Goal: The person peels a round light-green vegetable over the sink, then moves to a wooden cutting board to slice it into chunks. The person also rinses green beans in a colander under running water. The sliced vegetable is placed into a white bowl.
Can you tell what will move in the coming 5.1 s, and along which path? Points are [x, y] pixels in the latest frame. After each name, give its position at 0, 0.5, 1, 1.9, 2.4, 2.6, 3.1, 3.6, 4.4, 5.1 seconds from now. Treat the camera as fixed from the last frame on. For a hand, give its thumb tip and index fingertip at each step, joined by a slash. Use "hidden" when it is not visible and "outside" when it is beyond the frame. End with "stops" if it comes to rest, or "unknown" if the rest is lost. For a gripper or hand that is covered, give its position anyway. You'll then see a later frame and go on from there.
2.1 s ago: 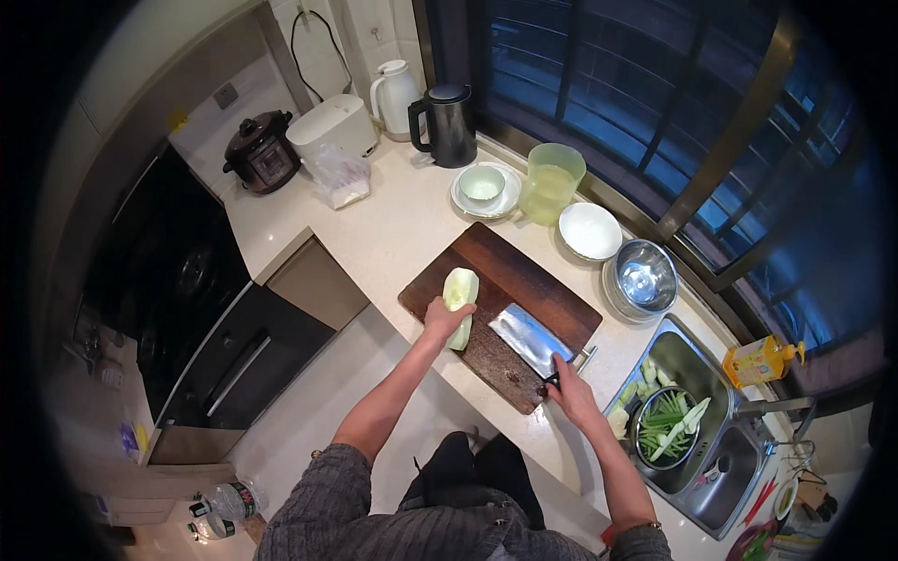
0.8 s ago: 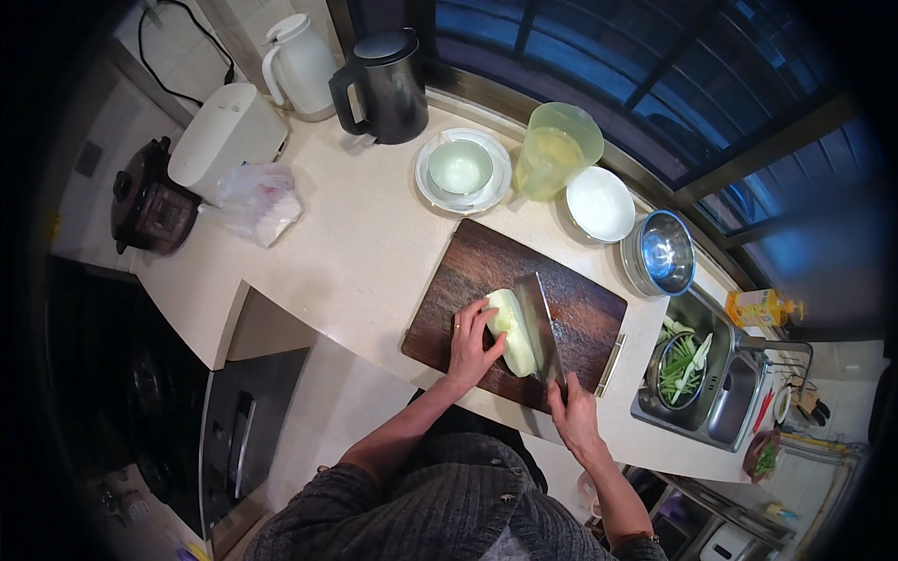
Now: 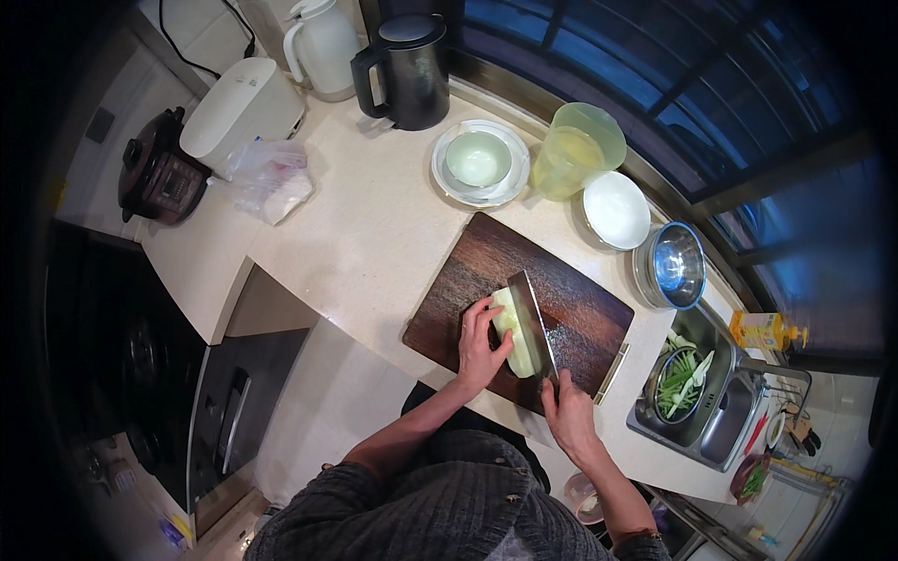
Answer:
steel cleaver with black handle: [535, 330] [521, 313] [518, 330] [546, 338] [576, 326] [559, 327] [564, 340] [548, 348] stops
left hand: [509, 334]/[499, 307] [509, 335]/[499, 307] [504, 333]/[495, 309] [510, 335]/[488, 311] [523, 345]/[525, 292] [510, 354]/[529, 309] [530, 357]/[535, 321] stops
right hand: [546, 383]/[556, 384] [527, 361]/[540, 361] [526, 379]/[537, 379] [557, 389]/[565, 391] [578, 375]/[583, 375] [565, 374]/[572, 372] [562, 394]/[569, 399] [555, 403]/[562, 409] stops

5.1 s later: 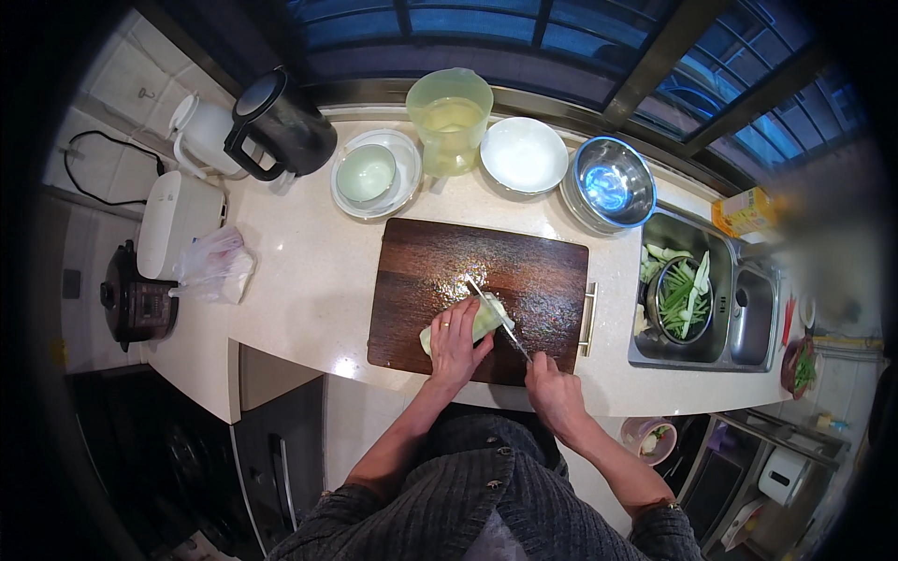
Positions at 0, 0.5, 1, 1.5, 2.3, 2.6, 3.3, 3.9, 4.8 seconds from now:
steel cleaver with black handle: [500, 318] [503, 301] [506, 303] [496, 299] [496, 299] [491, 305] [491, 309] [493, 298] [483, 311]
right hand: [530, 369]/[540, 368] [528, 353]/[538, 353] [530, 356]/[542, 358] [518, 345]/[529, 348] [519, 348]/[531, 352] [515, 356]/[529, 359] [516, 359]/[531, 363] [517, 344]/[530, 345] [513, 357]/[527, 360]

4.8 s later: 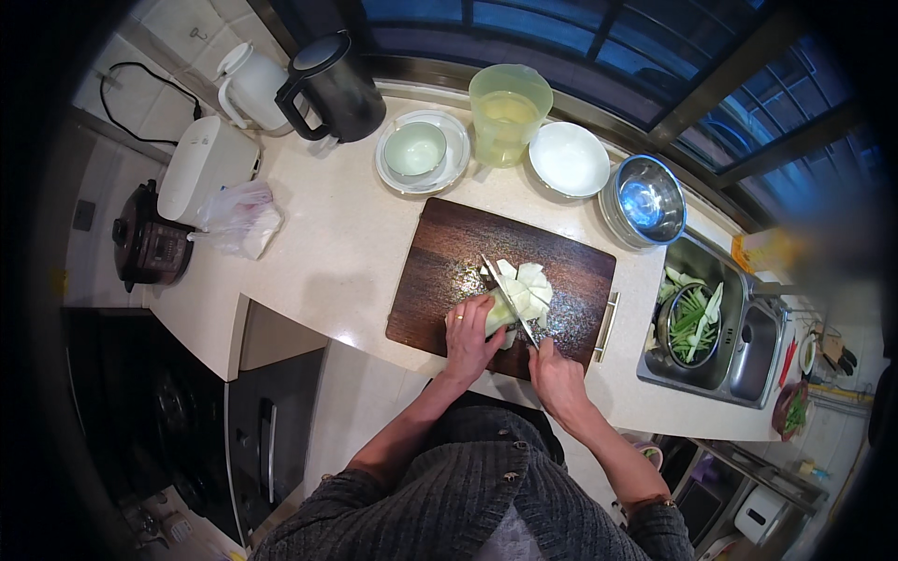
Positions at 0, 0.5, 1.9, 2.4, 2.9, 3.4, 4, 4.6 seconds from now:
left hand: [500, 327]/[492, 299] [495, 332]/[486, 301] [497, 330]/[485, 302] [493, 332]/[482, 304] [494, 332]/[481, 304] [490, 336]/[473, 304] [482, 341]/[471, 310] [481, 346]/[465, 311]
right hand: [533, 351]/[545, 356] [533, 343]/[544, 347] [518, 335]/[530, 338] [529, 352]/[543, 358] [524, 332]/[535, 332] [541, 338]/[554, 334] [522, 356]/[535, 357] [525, 352]/[539, 355]

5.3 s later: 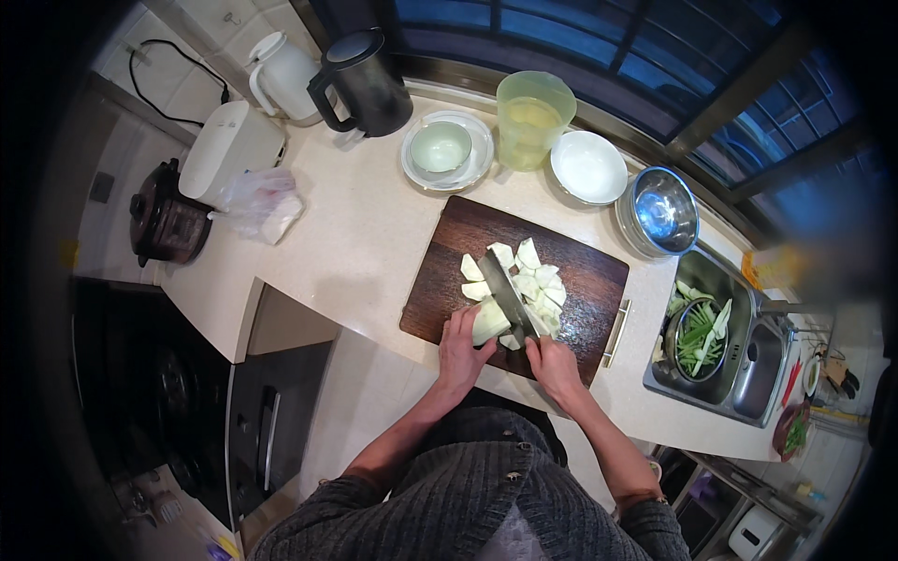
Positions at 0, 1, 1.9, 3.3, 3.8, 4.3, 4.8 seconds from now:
steel cleaver with black handle: [507, 297] [489, 308] [487, 307] [502, 300] [490, 297] [486, 302] [496, 300]

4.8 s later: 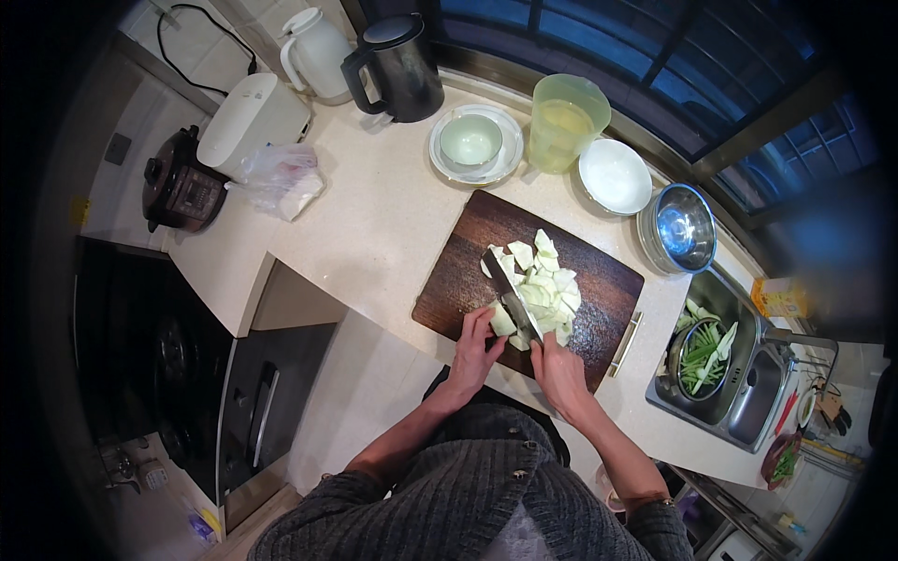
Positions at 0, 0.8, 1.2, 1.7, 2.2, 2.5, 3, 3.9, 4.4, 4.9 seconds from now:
peeled light-green vegetable: [501, 320] [499, 321] [499, 323] [497, 324] [532, 289] [530, 282] [532, 291] [541, 297] stops
steel cleaver with black handle: [512, 299] [509, 296] [507, 317] [492, 299] [528, 301] [536, 299] [604, 337] [591, 328] [595, 337] [595, 337]
white bowl: [615, 177] [615, 177] [615, 177] [615, 177] [615, 177] [615, 177] [615, 177] [607, 174] [605, 170] [683, 320]
left hand: [503, 338]/[495, 312] [501, 338]/[495, 313] [499, 338]/[493, 313] [496, 336]/[488, 312] [474, 309]/[467, 291] [554, 327]/[566, 310] [545, 276]/[548, 267] [574, 176]/[566, 178] [576, 162]/[568, 167] [631, 308]/[628, 302]
right hand: [534, 347]/[545, 351] [528, 344]/[541, 349] [527, 366]/[541, 370] [512, 343]/[525, 348] [551, 352]/[573, 339] [563, 352]/[582, 328] [620, 390]/[633, 380] [567, 366]/[583, 375] [630, 390]/[632, 400] [752, 393]/[748, 391]

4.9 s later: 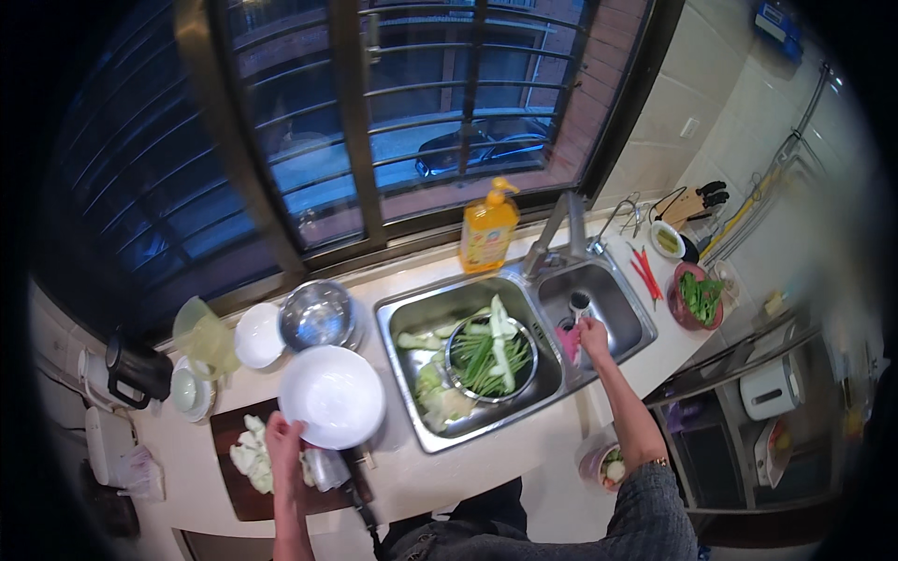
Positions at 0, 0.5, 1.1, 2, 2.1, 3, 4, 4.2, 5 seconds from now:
steel cleaver with black handle: [330, 468] [330, 468] [330, 468] [330, 468] [330, 468] [330, 468] [326, 451] [332, 454] [314, 481]
white bowl: [331, 397] [546, 327] [531, 317] [503, 335] [504, 340] [451, 386] [199, 485] stops
left hand: [301, 423]/[297, 420] [517, 357]/[501, 347] [501, 329]/[486, 320] [483, 363]/[468, 348] [478, 364]/[462, 340] [440, 405]/[419, 379] [218, 501]/[213, 495] [215, 500]/[217, 496] [310, 472]/[277, 464]
right hand: [578, 318]/[575, 319] [560, 276]/[556, 264] [543, 321]/[539, 322] [501, 308]/[496, 295] [503, 299]/[495, 295] [484, 383]/[478, 372] [372, 482]/[379, 462] [379, 487]/[387, 472] [355, 519]/[360, 502]

